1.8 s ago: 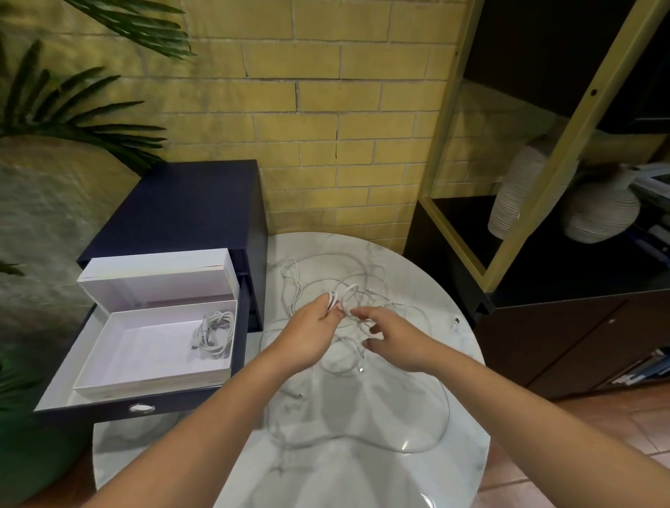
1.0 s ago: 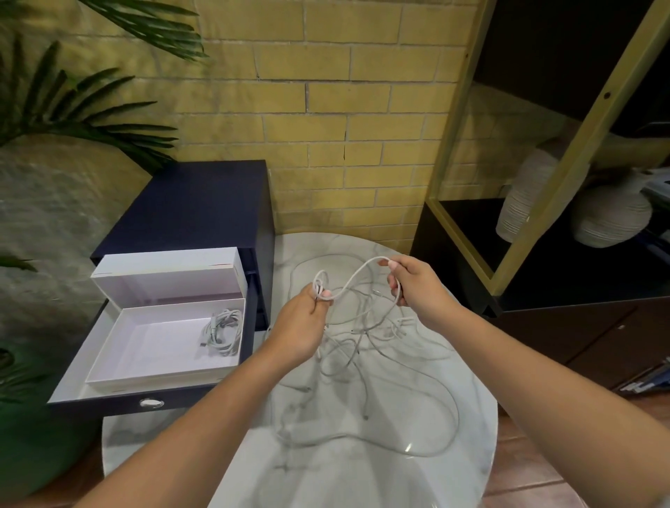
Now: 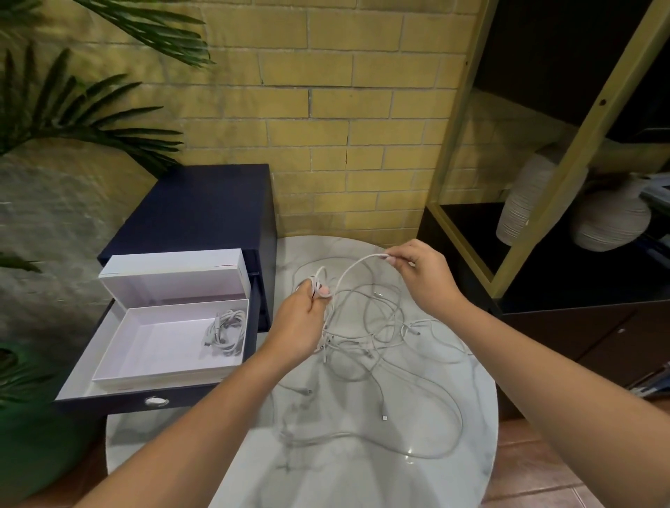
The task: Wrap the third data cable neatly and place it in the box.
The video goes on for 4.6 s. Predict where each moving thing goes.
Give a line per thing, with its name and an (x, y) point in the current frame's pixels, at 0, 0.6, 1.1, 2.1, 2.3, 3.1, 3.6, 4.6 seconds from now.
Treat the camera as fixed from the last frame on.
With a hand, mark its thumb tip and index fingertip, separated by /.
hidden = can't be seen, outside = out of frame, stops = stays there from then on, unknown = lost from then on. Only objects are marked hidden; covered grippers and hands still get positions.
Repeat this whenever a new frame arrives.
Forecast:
white data cable: (343, 281) (330, 300) (334, 296) (344, 306) (344, 306) (351, 307) (351, 302) (346, 320)
left hand: (322, 282)/(322, 301) (327, 282)/(331, 299) (338, 289)/(345, 310) (342, 282)/(349, 301) (340, 284)/(352, 309) (352, 299)/(367, 313) (351, 294)/(367, 304) (338, 317)/(348, 319)
right hand: (390, 257)/(382, 252) (338, 317)/(338, 295) (325, 294)/(340, 273) (354, 281)/(336, 264) (354, 284)/(345, 286) (361, 278)/(357, 279) (364, 272)/(361, 272) (376, 306)/(369, 309)

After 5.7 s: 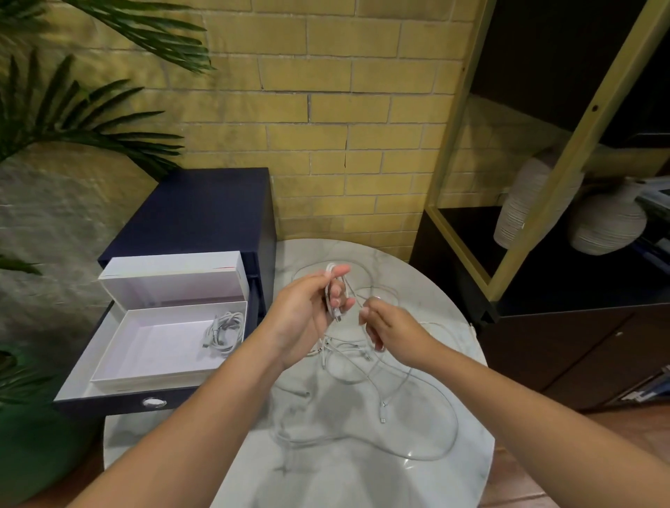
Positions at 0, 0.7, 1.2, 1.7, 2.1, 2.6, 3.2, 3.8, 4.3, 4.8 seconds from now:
white data cable: (339, 297) (344, 321) (345, 314) (351, 314) (346, 316) (339, 304) (327, 309) (351, 323) (347, 314) (343, 318)
left hand: (332, 274)/(353, 268) (339, 312)/(352, 314) (338, 300)/(352, 318) (347, 296)/(361, 311) (345, 300)/(359, 323) (333, 283)/(358, 283) (333, 290)/(333, 276) (353, 324)/(343, 340) (344, 300)/(356, 325) (336, 293)/(343, 318)
right hand: (361, 308)/(363, 325) (353, 304)/(357, 308) (364, 296)/(360, 295) (353, 326)/(349, 319) (359, 280)/(359, 287) (362, 311)/(361, 325) (347, 353)/(348, 352) (374, 298)/(367, 296) (364, 290)/(358, 279) (349, 316)/(340, 292)

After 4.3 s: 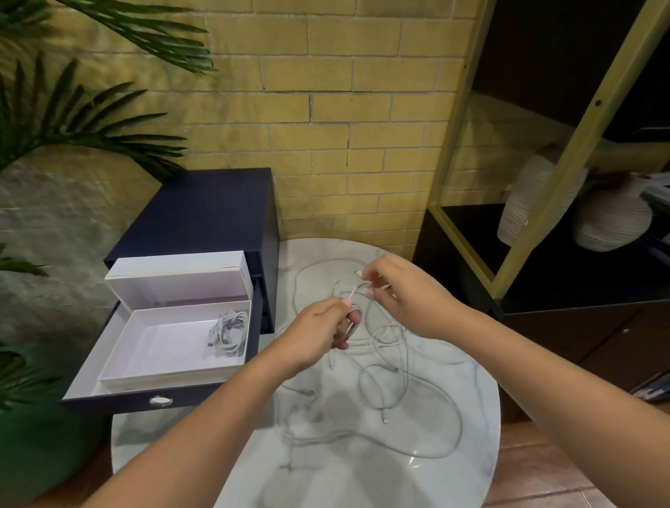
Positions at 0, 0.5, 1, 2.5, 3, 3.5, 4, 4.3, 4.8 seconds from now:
white data cable: (351, 312) (346, 316) (347, 314) (343, 309) (342, 318) (341, 322) stops
left hand: (348, 298)/(359, 322) (339, 291)/(347, 316) (337, 298)/(344, 320) (344, 294)/(342, 303) (345, 299)/(342, 310) (344, 298)/(343, 312) (345, 306)/(327, 332) (350, 301)/(328, 329) (340, 287)/(331, 322)
right hand: (367, 287)/(361, 277) (353, 314)/(343, 290) (351, 312)/(341, 304) (359, 311)/(350, 286) (350, 313)/(350, 324) (344, 320)/(348, 331) (358, 305)/(358, 315) (357, 294)/(353, 294) (342, 324)/(340, 315)

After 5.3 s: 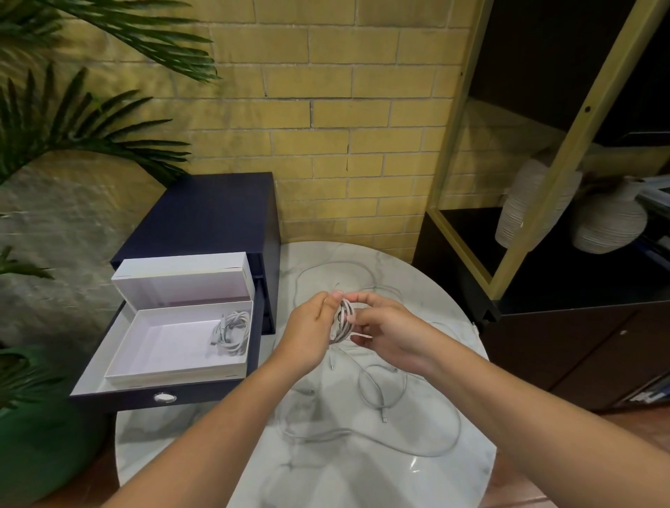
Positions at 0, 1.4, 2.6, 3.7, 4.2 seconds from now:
white data cable: (341, 320) (340, 318) (344, 341) (339, 321) (345, 315)
left hand: (337, 288)/(338, 314) (338, 296)/(336, 293) (339, 309)/(340, 326) (332, 310)/(332, 323) (340, 313)/(343, 317)
right hand: (346, 320)/(337, 300) (352, 319)/(350, 315) (357, 313)/(357, 313) (343, 316)/(348, 307) (352, 309)/(353, 299)

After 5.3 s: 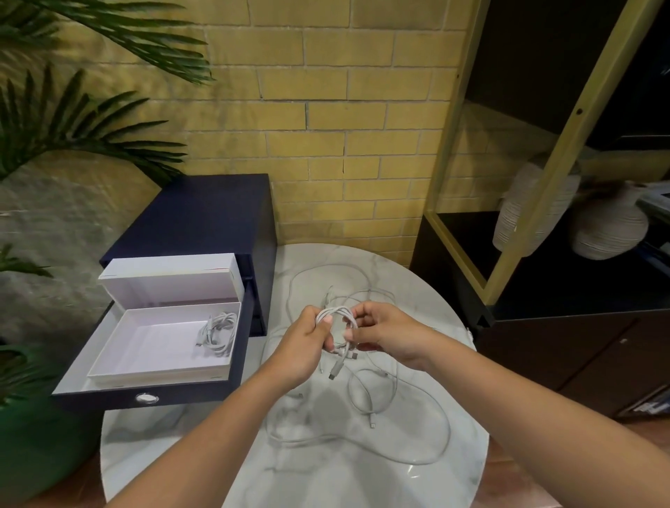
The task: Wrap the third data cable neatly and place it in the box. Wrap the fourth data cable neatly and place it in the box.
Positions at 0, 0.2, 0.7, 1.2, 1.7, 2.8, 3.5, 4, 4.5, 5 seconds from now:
white data cable: (337, 332) (333, 335) (301, 320) (252, 313) (216, 311) (194, 340) (191, 339) (186, 336) stops
left hand: (326, 313)/(330, 328) (323, 314)/(324, 331) (306, 329)/(300, 312) (227, 316)/(232, 311) (193, 322)/(196, 314) (168, 329)/(182, 316) (178, 350)/(182, 312) (174, 345)/(180, 307) (173, 334)/(182, 314) (265, 328)/(272, 326)
right hand: (342, 335)/(342, 322) (339, 332)/(339, 326) (309, 312)/(314, 309) (258, 308)/(260, 304) (219, 303)/(221, 299) (233, 335)/(239, 315) (221, 339)/(234, 304) (212, 339)/(232, 305) (217, 333)/(237, 299) (312, 343)/(319, 334)

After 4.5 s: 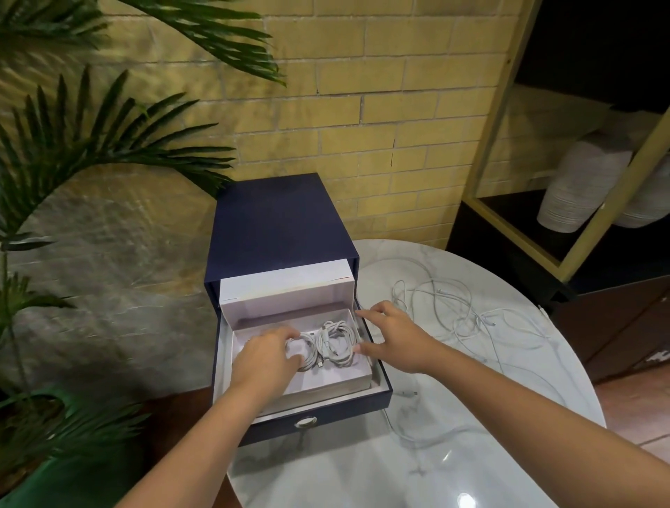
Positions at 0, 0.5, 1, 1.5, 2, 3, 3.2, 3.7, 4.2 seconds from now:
white data cable: hidden hidden (475, 359) (499, 379) (511, 309) (478, 230) (461, 257) (433, 332) (456, 326)
left hand: (300, 351)/(300, 328) (410, 331)/(417, 328) (460, 381)/(457, 375) (485, 403)/(477, 383) (487, 319)/(485, 337) (462, 293)/(474, 319) (464, 278)/(492, 306) (417, 292)/(431, 289) (452, 308)/(466, 335)
right hand: (353, 343)/(354, 306) (446, 340)/(443, 330) (500, 395)/(486, 383) (510, 375)/(503, 372) (531, 295)/(529, 299) (517, 210)/(528, 218) (482, 247)/(495, 257) (455, 345)/(465, 351) (473, 299)/(470, 304)

